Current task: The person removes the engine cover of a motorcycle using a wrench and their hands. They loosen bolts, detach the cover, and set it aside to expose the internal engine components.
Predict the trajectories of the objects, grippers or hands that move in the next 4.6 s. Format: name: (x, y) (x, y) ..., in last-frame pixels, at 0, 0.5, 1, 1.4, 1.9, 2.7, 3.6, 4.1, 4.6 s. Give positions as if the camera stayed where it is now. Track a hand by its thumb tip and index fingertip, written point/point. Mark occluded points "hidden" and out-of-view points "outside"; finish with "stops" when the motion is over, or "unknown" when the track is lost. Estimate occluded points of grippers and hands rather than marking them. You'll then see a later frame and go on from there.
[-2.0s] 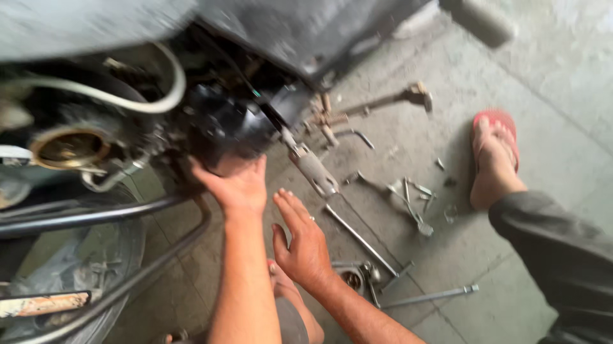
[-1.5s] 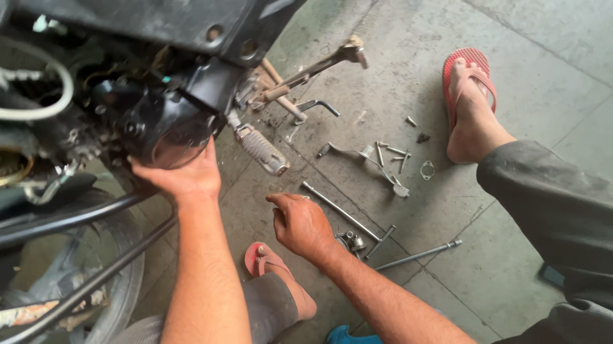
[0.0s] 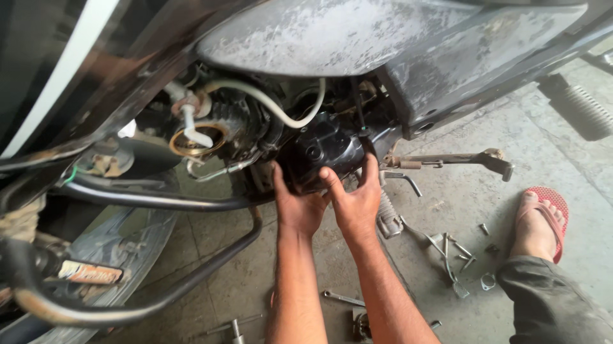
black engine stator cover: (321, 153) (322, 154) (318, 158) (321, 155) (319, 157) (306, 157) (297, 159) (312, 158) (320, 150)
black sprocket cover: (381, 137) (381, 137) (381, 137) (376, 130) (376, 132) (396, 139) (396, 139) (380, 140) (373, 132)
left hand: (272, 166)/(307, 148) (279, 166)/(307, 147) (276, 167)/(299, 145) (276, 168)/(296, 148) (273, 168)/(294, 149) (279, 165)/(299, 148) (272, 164)/(298, 145) (269, 171)/(291, 150) (271, 163)/(288, 145)
right hand: (318, 170)/(361, 147) (324, 172)/(357, 140) (360, 158)/(370, 145) (363, 127)/(371, 118) (363, 126)/(373, 112) (351, 183)/(373, 157) (354, 208)/(366, 156) (366, 161)/(388, 141) (375, 155)/(393, 123)

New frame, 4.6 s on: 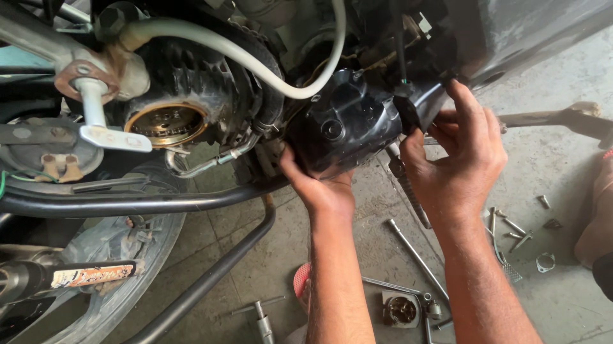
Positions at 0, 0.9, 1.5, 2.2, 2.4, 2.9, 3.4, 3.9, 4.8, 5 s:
black engine stator cover: (345, 124) (345, 125) (349, 116) (351, 111) (346, 109) (344, 107) (343, 98) (344, 96) (337, 142) (342, 141)
black sprocket cover: (424, 100) (434, 103) (435, 107) (458, 105) (458, 109) (470, 130) (485, 133) (494, 274) (515, 239) (525, 214)
left hand: (283, 145)/(304, 118) (283, 146)/(307, 118) (352, 154)/(339, 142) (418, 119)/(411, 111) (416, 122)/(414, 113) (421, 105)/(413, 101) (424, 93)/(413, 77) (427, 102)/(413, 81) (410, 54)/(394, 34) (424, 58)/(407, 25)
right hand: (421, 131)/(452, 85) (430, 126)/(427, 82) (431, 138)/(425, 101) (450, 141)/(475, 91) (445, 147)/(464, 85) (516, 147)/(506, 119) (510, 156)/(534, 123) (482, 247)/(470, 246) (533, 233)/(522, 217) (529, 229)/(534, 213)

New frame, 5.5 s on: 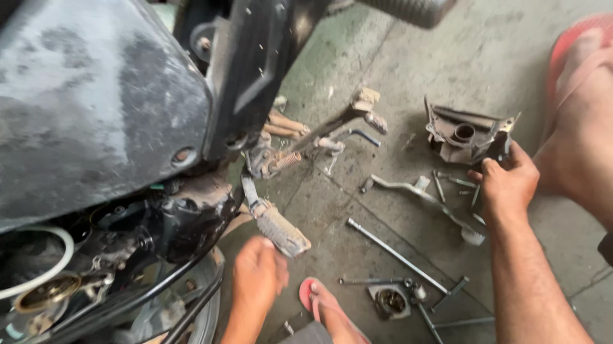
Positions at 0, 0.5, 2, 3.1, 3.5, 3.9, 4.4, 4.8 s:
black engine stator cover: (192, 218) (197, 211) (157, 229) (159, 239) (152, 232) (147, 234) (154, 238) (153, 239)
black sprocket cover: (467, 136) (451, 143) stops
left hand: (270, 243)/(279, 251) (240, 193)/(254, 184) (155, 235)/(184, 205) (166, 256)/(195, 222) (167, 247)/(201, 216) (154, 243)/(199, 214) (163, 248)/(197, 211) (168, 248)/(202, 212)
right hand: (486, 160)/(499, 137) (470, 174)/(486, 171) (180, 235)/(199, 187) (187, 244)/(195, 194) (186, 242)/(191, 192) (189, 245)/(192, 193) (197, 244)/(196, 194) (200, 243)/(194, 196)

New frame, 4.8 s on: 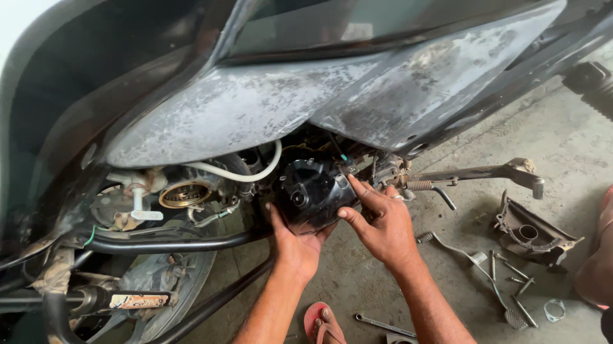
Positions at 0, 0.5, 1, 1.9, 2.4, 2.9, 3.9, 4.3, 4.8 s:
black engine stator cover: (314, 192) (317, 193) (318, 189) (315, 182) (315, 182) (316, 182) (313, 185) (307, 181) (312, 180)
left hand: (267, 204)/(303, 189) (270, 207)/(306, 192) (276, 210)/(302, 187) (267, 199)/(297, 182) (266, 199)/(297, 182) (269, 199)/(291, 188) (266, 198)/(288, 188) (264, 198)/(294, 176) (269, 196)/(299, 176)
right hand: (337, 216)/(351, 175) (338, 218)/(354, 177) (344, 173)/(369, 164) (338, 164)/(337, 163) (343, 167)/(343, 166) (335, 162)/(331, 164) (331, 167)/(326, 165) (319, 172)/(329, 166) (323, 165)/(333, 163)

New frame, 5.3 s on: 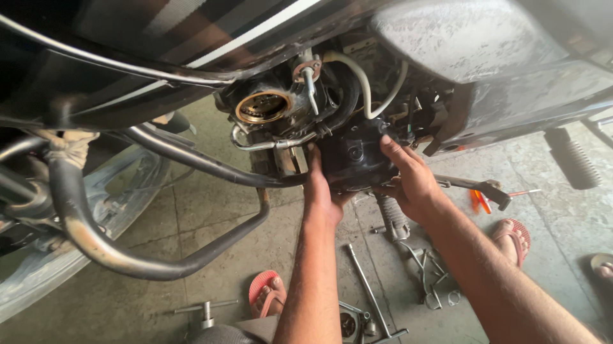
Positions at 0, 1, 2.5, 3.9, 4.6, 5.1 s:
black engine stator cover: (357, 155) (358, 163) (352, 168) (427, 202) (434, 189) (468, 201)
small round metal gear: hidden hidden hidden hidden (508, 199) (550, 232)
left hand: (310, 146)/(337, 146) (312, 159)/(328, 151) (308, 166)/(330, 150) (449, 245)/(400, 226) (458, 246)/(436, 228) (456, 244)/(449, 236)
right hand: (390, 138)/(379, 144) (390, 150)/(378, 142) (400, 135)/(380, 139) (470, 170)/(454, 167) (468, 185)/(457, 185) (481, 217)/(476, 211)

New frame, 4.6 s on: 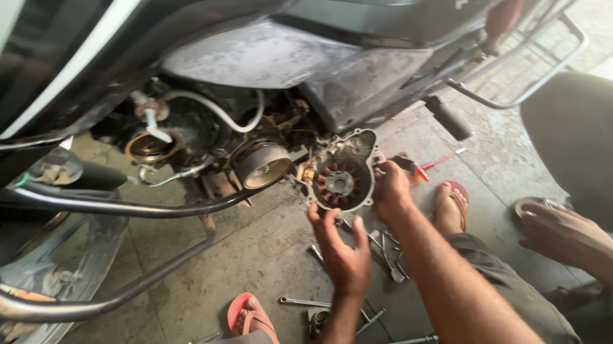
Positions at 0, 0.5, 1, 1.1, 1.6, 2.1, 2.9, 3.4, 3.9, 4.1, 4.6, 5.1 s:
black engine stator cover: (342, 175) (351, 179) (341, 181) (339, 182) (330, 180) (326, 179) (356, 176) (360, 169) (354, 171) stops
small round metal gear: (380, 168) (396, 186) (391, 186) (387, 190) (363, 275) (358, 277) (358, 277) (358, 277) (358, 277) (358, 277) (358, 277) hidden
round metal flywheel: (263, 164) (263, 164) (263, 164) (263, 164) (263, 164) (263, 164) (263, 164) (259, 166) (259, 167) (260, 167) (251, 169) (253, 166)
left hand: (357, 219)/(334, 208) (351, 218)/(343, 212) (327, 218)/(321, 213) (325, 218)/(317, 213) (313, 215)/(308, 212) (311, 215)/(306, 210) (366, 226)/(357, 213) (250, 180)/(237, 186) (249, 179)/(268, 193) (249, 180)/(247, 193) (235, 210)/(221, 220) (173, 208)/(167, 203)
right hand: (381, 163)/(373, 165) (390, 188)/(385, 184) (391, 182)/(386, 180) (390, 185)/(381, 184) (362, 270)/(362, 273) (365, 227)/(374, 224) (380, 183)/(381, 155) (381, 171)/(383, 155) (374, 173)/(385, 166) (375, 173)/(390, 171) (308, 183)/(317, 191) (239, 171)/(283, 142)

